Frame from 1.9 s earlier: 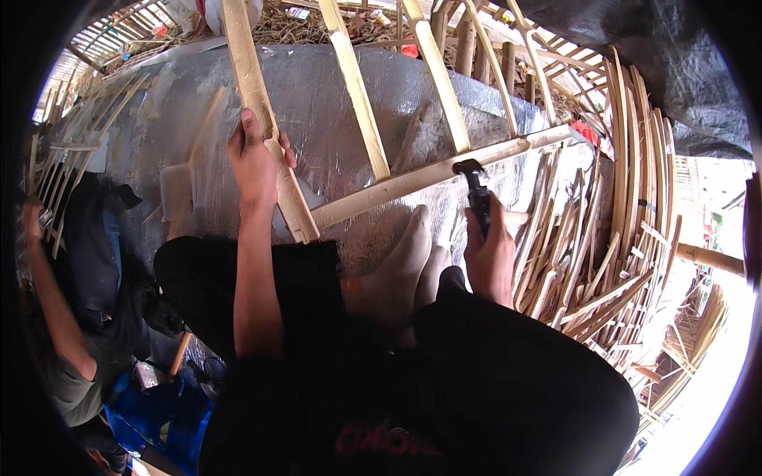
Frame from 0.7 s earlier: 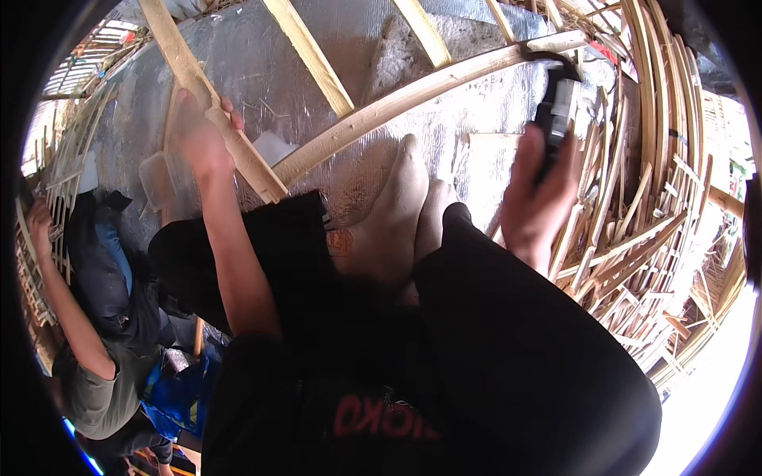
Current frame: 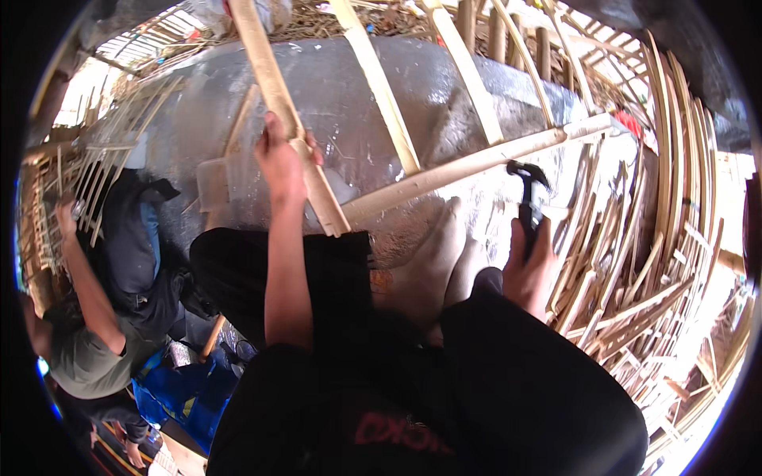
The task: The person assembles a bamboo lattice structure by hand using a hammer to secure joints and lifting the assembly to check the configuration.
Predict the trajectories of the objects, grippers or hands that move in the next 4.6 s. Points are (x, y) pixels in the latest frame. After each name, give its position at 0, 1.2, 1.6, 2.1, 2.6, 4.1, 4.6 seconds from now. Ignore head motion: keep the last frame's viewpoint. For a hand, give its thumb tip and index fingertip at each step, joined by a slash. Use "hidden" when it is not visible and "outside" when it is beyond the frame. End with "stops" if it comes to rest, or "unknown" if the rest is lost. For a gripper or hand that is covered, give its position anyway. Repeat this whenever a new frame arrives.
bamboo lattice frame: (383, 95) (385, 98) (392, 90) (383, 89) (373, 96) (367, 99) (352, 100)
black claw hammer: (529, 202) (485, 210) (507, 191) (526, 190) (525, 186) (527, 187) (565, 163)
left hand: (267, 112)/(294, 120) (297, 130)/(314, 134) (299, 130)/(321, 131) (343, 168)/(366, 155) (299, 164)/(351, 154) (315, 148)/(334, 174) (311, 151)/(324, 180)
right hand: (517, 223)/(525, 221) (472, 231)/(488, 222) (490, 206)/(493, 212) (496, 195)/(510, 206) (496, 192)/(505, 200) (505, 194)/(509, 203) (555, 177)/(548, 193)

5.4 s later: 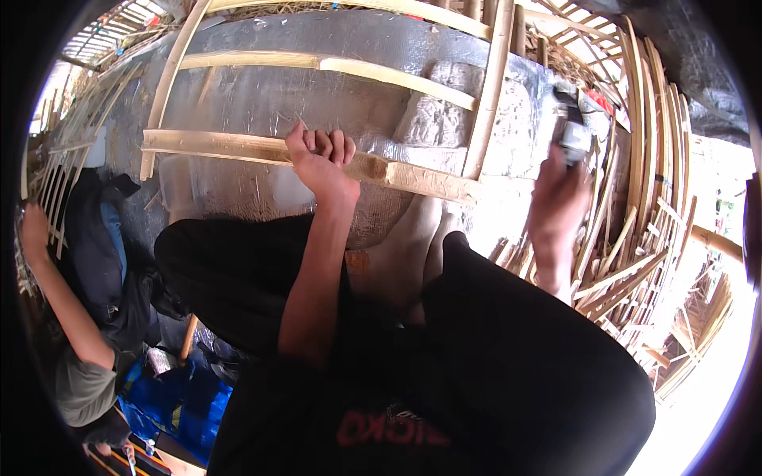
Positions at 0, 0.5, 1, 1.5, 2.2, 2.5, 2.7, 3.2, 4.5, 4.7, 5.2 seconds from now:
bamboo lattice frame: (337, 64) (346, 64) (338, 63) (341, 62) (341, 41) (346, 41) (347, 38) (346, 36) (360, 36) stops
black claw hammer: (571, 131) (512, 132) (534, 125) (511, 128) (541, 105) (532, 112) (532, 112) (526, 113) (526, 116) (523, 114) (532, 120)
left hand: (298, 124)/(310, 151) (301, 116)/(312, 148) (291, 118)/(308, 151) (284, 113)/(308, 151) (313, 72)/(340, 104) (318, 78)/(342, 108) (320, 76)/(341, 96) (235, 177)/(229, 171) (181, 192)/(186, 190) (178, 195)/(184, 192) (199, 168)/(196, 163)
right hand: (551, 151)/(543, 161) (510, 149)/(518, 161) (513, 134)/(513, 160) (479, 149)/(492, 160) (512, 120)/(517, 128) (506, 125)/(513, 135) (505, 123)/(517, 137) (503, 122)/(511, 129) (499, 123)/(511, 142) (497, 126)/(509, 141) (511, 127)/(518, 134)

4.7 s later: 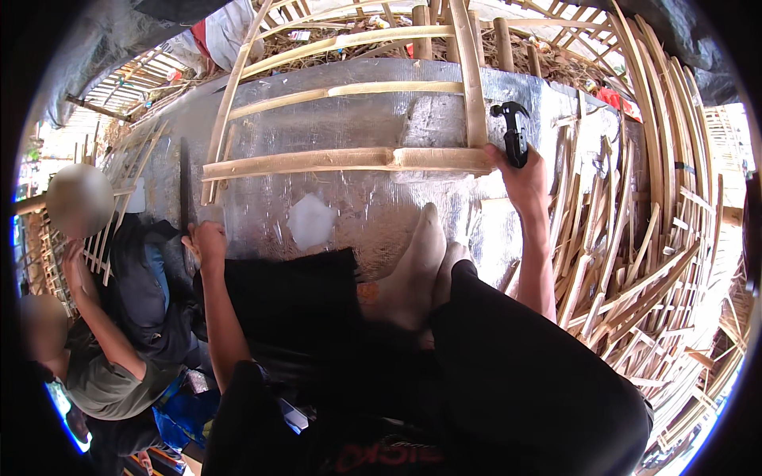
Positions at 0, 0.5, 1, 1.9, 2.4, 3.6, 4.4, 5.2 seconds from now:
black claw hammer: (513, 132) (526, 135) (522, 131) (526, 133) (524, 135) (519, 164) (516, 170) (540, 164)
small metal nail: hidden hidden hidden (319, 203) (481, 138) (482, 147) (488, 151) (490, 150)
left hand: (216, 238)/(220, 235) (230, 215)/(227, 211) (261, 216)/(261, 208) (309, 208)/(316, 204) (478, 143)/(482, 133) (480, 151)/(484, 143) (487, 155)/(484, 148) (487, 151)/(487, 146)
right hand: (488, 149)/(505, 161) (504, 148)/(516, 153) (499, 144)/(513, 151) (499, 147)/(513, 156) (486, 146)/(505, 164) (521, 183)/(522, 193) (511, 190)/(519, 192) (531, 189)/(530, 197)

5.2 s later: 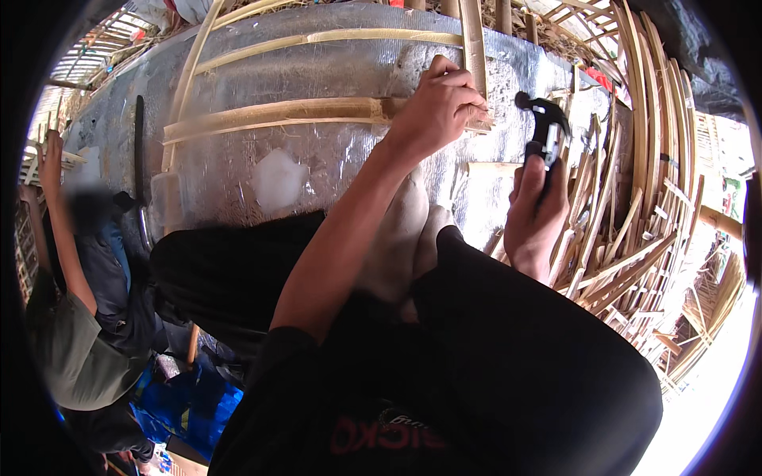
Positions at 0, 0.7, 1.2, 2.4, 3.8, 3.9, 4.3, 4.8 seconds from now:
bamboo lattice frame: (324, 36) (330, 35) (317, 31) (310, 37) (307, 37) (309, 38) (297, 33) (313, 29)
black claw hammer: (544, 133) outside outside (515, 104) (511, 84) (513, 88) stops
small metal nail: (486, 111) (488, 112) (477, 100) (476, 89) (478, 91) (481, 92) hidden hidden
left hand: (482, 112)/(482, 107) (479, 115)/(483, 110) (468, 103)/(473, 96) (474, 94)/(476, 91) (472, 96)/(474, 87) (476, 98)/(479, 90) (478, 105)/(479, 94) outside/(345, 27)
right hand: (533, 159)/(528, 166) (463, 13)/(483, 25) outside/(462, 5) (514, 128)/(526, 112) (491, 96)/(502, 108) (488, 99)/(498, 111) (486, 102)/(500, 114) (478, 102)/(497, 114)

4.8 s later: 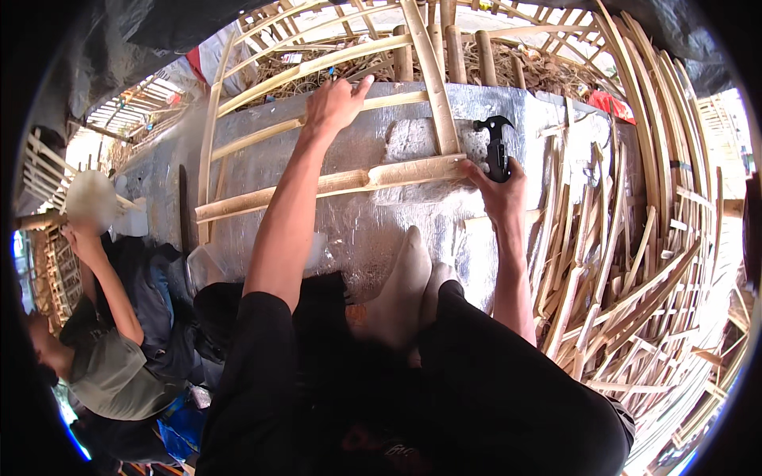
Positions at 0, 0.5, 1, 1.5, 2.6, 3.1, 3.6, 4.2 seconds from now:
bamboo lattice frame: (319, 117) (319, 104) (325, 102) (315, 104) (299, 135) (290, 142) (293, 138) (287, 141)
black claw hammer: (497, 146) (515, 154) (485, 177) (575, 191) (570, 183) (493, 158) (540, 170) (477, 169)
left hand: (374, 80)/(348, 108) (379, 81)/(356, 99) (380, 82)/(355, 99) (381, 82)/(358, 90) (379, 76)/(356, 74) (374, 78)/(349, 65) (377, 73)/(356, 75) (372, 75)/(351, 81)
right hand: (465, 162)/(487, 169) (506, 174)/(505, 187) (497, 200)/(500, 202) (507, 204)/(516, 199) (518, 205)/(527, 200) (495, 185)/(501, 194) (497, 190)/(501, 191) (485, 191)/(494, 198)

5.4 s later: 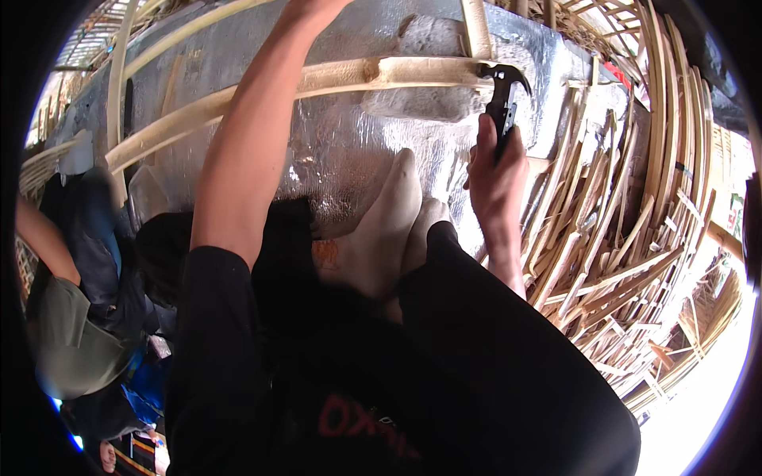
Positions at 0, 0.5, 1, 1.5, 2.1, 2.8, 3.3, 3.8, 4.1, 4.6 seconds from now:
bamboo lattice frame: (274, 18) outside (254, 17) outside outside hidden hidden outside outside (467, 0)
black claw hammer: (504, 101) (568, 164) (536, 96) (532, 86) (533, 80) (579, 100) (619, 178) (561, 146) (568, 129) (560, 110)
right hand: (491, 128)/(491, 147) (558, 176)/(533, 182) (498, 90)/(506, 114) (497, 80)/(501, 103) (497, 82)/(501, 99) (550, 97)/(546, 127) (600, 168)/(585, 188) (527, 147)/(554, 129) (523, 143)/(530, 141) (516, 125)/(530, 132)

